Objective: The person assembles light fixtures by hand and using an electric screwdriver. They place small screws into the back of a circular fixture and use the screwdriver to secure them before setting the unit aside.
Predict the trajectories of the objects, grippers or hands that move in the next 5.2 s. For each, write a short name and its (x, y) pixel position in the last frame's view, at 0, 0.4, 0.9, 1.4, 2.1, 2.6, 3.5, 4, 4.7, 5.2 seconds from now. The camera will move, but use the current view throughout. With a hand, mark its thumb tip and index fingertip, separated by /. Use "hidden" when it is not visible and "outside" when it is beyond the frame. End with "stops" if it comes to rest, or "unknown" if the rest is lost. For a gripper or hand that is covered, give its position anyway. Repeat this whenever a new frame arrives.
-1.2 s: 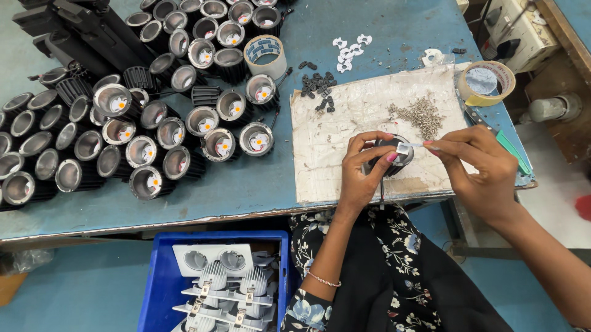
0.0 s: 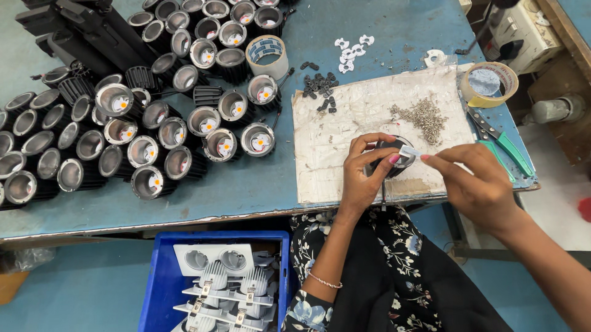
black round light fixture: (392, 157) (392, 155) (390, 157) (391, 156) (395, 155) (398, 156) (400, 178) (393, 187) (400, 193) (397, 191)
thin grey paste applicator: (416, 154) (417, 151) (420, 156) (418, 158) (433, 127) (497, 84) (489, 90) stops
left hand: (397, 157)/(399, 151) (397, 157)/(398, 151) (396, 156)/(397, 150) (395, 155)/(396, 149) (394, 155)/(397, 149) (396, 154)/(398, 151) (413, 197)/(387, 175) (408, 208)/(377, 173) (414, 215)/(391, 188) (411, 211)/(393, 189)
right hand: (445, 165)/(424, 156) (437, 155)/(430, 149) (443, 161)/(436, 155) (441, 168)/(430, 163) (460, 132)/(453, 127) (508, 86)/(505, 80) (416, 182)/(411, 184) (408, 188)/(408, 184) (413, 195)/(415, 193) (409, 194)/(409, 194)

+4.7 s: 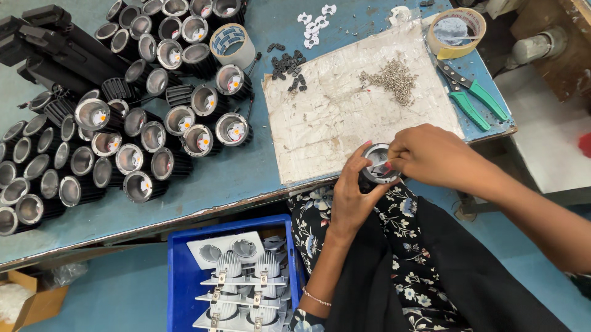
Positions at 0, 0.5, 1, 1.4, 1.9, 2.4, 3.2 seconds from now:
left hand: (397, 183)/(368, 160) (394, 180)/(372, 161) (389, 177)/(368, 157) (391, 179)/(368, 156) (392, 181)/(369, 160) (395, 181)/(374, 159) (395, 183)/(356, 143)
right hand: (393, 164)/(396, 162) (390, 163)/(391, 163) (391, 170)/(393, 157) (385, 160)/(389, 158) (388, 160)/(396, 165) (394, 158)/(385, 152) (425, 136)/(438, 152)

